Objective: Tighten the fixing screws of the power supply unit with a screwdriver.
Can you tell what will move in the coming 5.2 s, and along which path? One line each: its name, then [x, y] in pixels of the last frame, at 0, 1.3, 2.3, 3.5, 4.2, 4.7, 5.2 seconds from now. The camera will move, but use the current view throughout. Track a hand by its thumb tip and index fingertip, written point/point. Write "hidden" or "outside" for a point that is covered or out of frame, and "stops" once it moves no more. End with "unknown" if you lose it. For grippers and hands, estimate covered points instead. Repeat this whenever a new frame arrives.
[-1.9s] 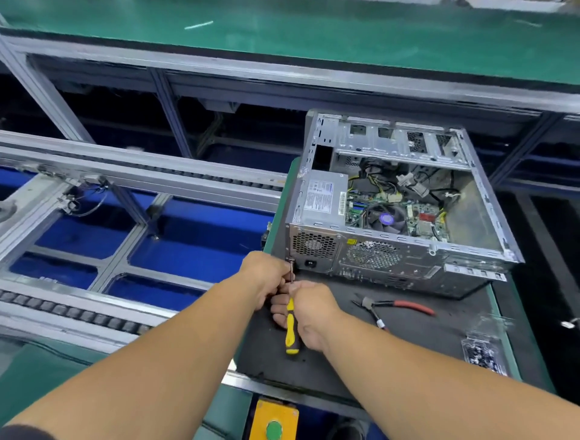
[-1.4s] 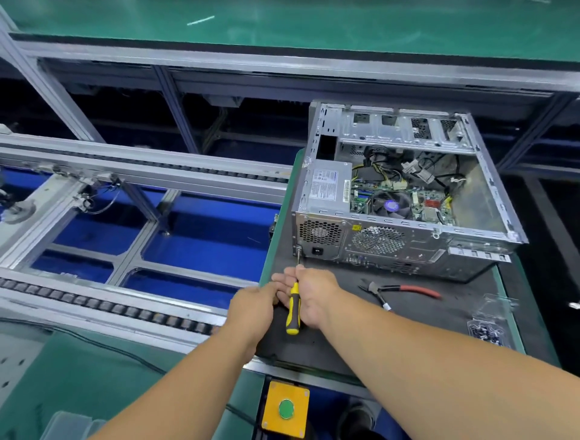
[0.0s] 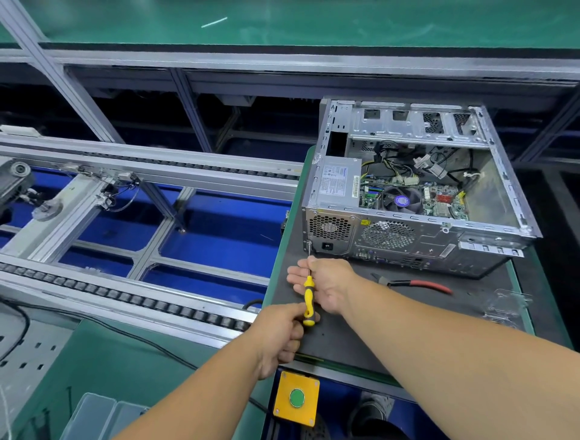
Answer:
yellow and black screwdriver: [309, 290] [306, 290] [302, 289] [365, 317] [353, 316] [341, 314] [338, 305]
left hand: [305, 302]/[319, 318] [306, 294]/[315, 316] [313, 306]/[295, 317] [344, 261]/[346, 270] [342, 265]/[348, 270] unknown
right hand: [312, 260]/[298, 268] [311, 258]/[297, 262] [309, 258]/[294, 260] [353, 284]/[344, 291] [343, 282]/[340, 288] [353, 289]/[341, 286] [345, 273]/[342, 272]

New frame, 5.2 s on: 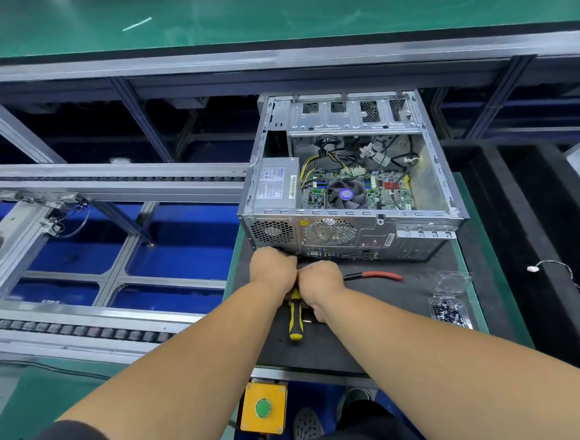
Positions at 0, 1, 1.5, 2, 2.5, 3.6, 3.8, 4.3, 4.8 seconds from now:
yellow and black screwdriver: [295, 307] [293, 301] [290, 301] [295, 299] [293, 299] [294, 298] [292, 299] [279, 297] [288, 295]
left hand: [291, 261]/[291, 266] [307, 327]/[291, 336] [299, 325]/[290, 328] [307, 318]/[294, 326] [301, 317]/[296, 326] [305, 320]/[295, 326] [294, 314]/[302, 326] [286, 312]/[283, 318] [288, 309]/[300, 315]
right hand: [299, 274]/[297, 273] [285, 277]/[297, 282] [292, 274]/[293, 278] [297, 276]/[292, 277] [295, 273]/[290, 276] [295, 275]/[295, 274] [295, 274]/[294, 273] [300, 272]/[292, 271] [281, 198]/[277, 170]

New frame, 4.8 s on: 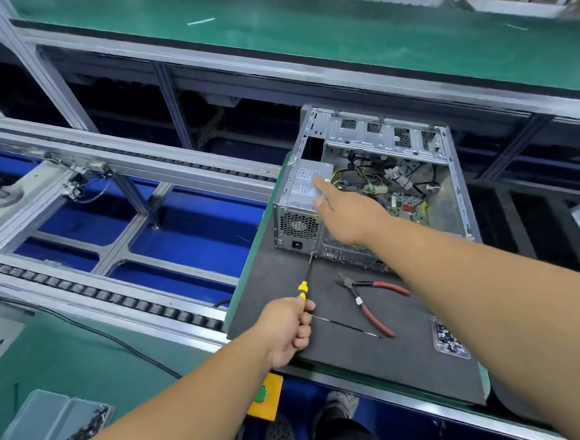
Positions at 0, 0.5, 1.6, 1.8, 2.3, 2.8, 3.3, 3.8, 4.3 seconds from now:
yellow and black screwdriver: [303, 289] [297, 287] [305, 284] [301, 290] [300, 291] [306, 278] [305, 274] [526, 253] outside
left hand: [301, 303]/[312, 309] [299, 287]/[310, 290] [307, 283]/[311, 290] [302, 284]/[313, 284] [305, 282]/[310, 283] [307, 281]/[307, 282] [305, 283]/[303, 284] [533, 242]/[551, 253] outside
right hand: [317, 197]/[316, 172] [317, 196]/[316, 172] [318, 195]/[316, 173] [319, 194]/[316, 172] [319, 194]/[316, 172] [319, 196]/[317, 172] [322, 198]/[318, 173] [569, 236]/[557, 216] outside

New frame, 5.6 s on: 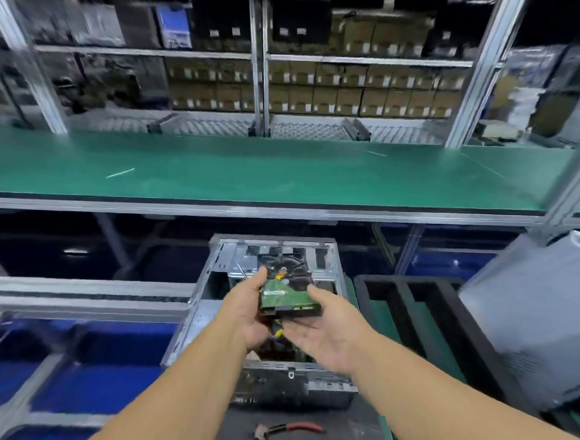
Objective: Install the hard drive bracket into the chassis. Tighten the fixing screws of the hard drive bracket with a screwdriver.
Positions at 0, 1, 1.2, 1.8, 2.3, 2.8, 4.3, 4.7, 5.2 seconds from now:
yellow and black screwdriver: [267, 318] [279, 318] [280, 316] [270, 289] [259, 308] [261, 309] [334, 319] [420, 389] outside
hard drive with green circuit board: [287, 287] [307, 297] [310, 297] [311, 284] [304, 279] [304, 285] hidden [318, 294] [318, 294]
left hand: [269, 270]/[292, 285] [290, 292]/[290, 290] [292, 292]/[291, 290] [280, 289]/[282, 286] [270, 308]/[275, 298] [268, 308]/[276, 302] [325, 298]/[344, 306] [354, 420]/[355, 407] outside
right hand: [302, 293]/[291, 302] [311, 319]/[308, 314] [315, 315]/[310, 313] [312, 292]/[317, 293] [304, 288]/[307, 281] [305, 289]/[308, 286] [340, 342]/[342, 318] [435, 365]/[437, 377] [408, 432]/[412, 436]

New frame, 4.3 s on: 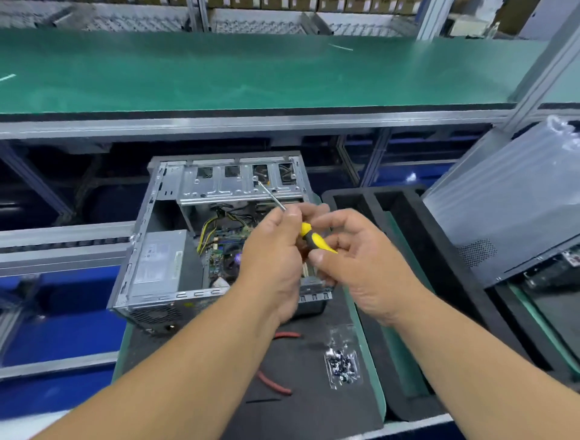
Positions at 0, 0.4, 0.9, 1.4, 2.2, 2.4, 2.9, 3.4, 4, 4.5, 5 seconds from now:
yellow and black screwdriver: [305, 230] [397, 287] [383, 335] [376, 339] [382, 339] [381, 338] [374, 339] [381, 334] [377, 347] [369, 346] [374, 351]
left hand: [294, 208]/[316, 215] [330, 323]/[331, 313] [320, 366]/[327, 360] [328, 360]/[335, 354] [343, 360]/[342, 348] [339, 356]/[339, 354] [326, 360]/[335, 353] [339, 353]/[342, 353] [308, 354]/[309, 353] [304, 369]/[311, 353] [303, 371]/[311, 356]
right hand: [314, 254]/[314, 228] [412, 263]/[414, 273] [382, 325]/[386, 328] [378, 332]/[378, 331] [381, 330]/[385, 330] [382, 328]/[387, 330] [376, 331]/[376, 329] [384, 322]/[390, 326] [377, 336]/[383, 341] [369, 334]/[376, 338] [374, 339]/[381, 344]

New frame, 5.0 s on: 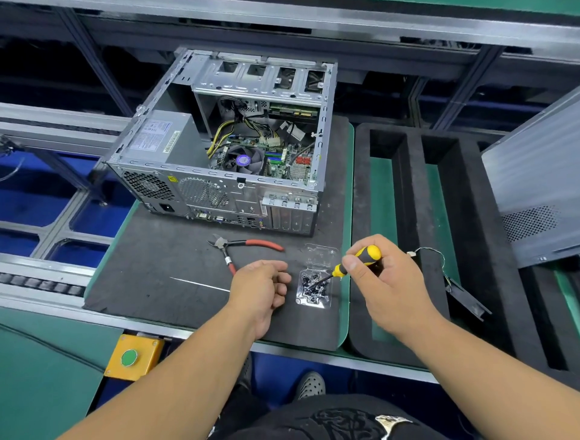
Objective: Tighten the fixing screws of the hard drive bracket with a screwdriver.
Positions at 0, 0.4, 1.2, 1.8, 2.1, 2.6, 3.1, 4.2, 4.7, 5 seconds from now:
yellow and black screwdriver: [341, 269] [338, 269] [345, 257] [341, 264] [344, 260] [337, 265] [347, 256] [372, 211] [324, 101] outside
left hand: [274, 279]/[285, 269] [275, 278]/[287, 269] [298, 274]/[298, 279] [292, 277]/[297, 275] [313, 281]/[311, 280] [280, 265]/[282, 262] [318, 284]/[317, 275] [315, 237]/[313, 238] [269, 131]/[270, 136] [246, 67]/[265, 84]
right hand: [345, 259]/[349, 263] [344, 257]/[346, 260] [355, 243]/[356, 249] [347, 253]/[349, 260] [352, 246]/[354, 252] [343, 254]/[345, 258] [353, 244]/[357, 249] [396, 191]/[394, 199] [354, 70]/[362, 82] outside

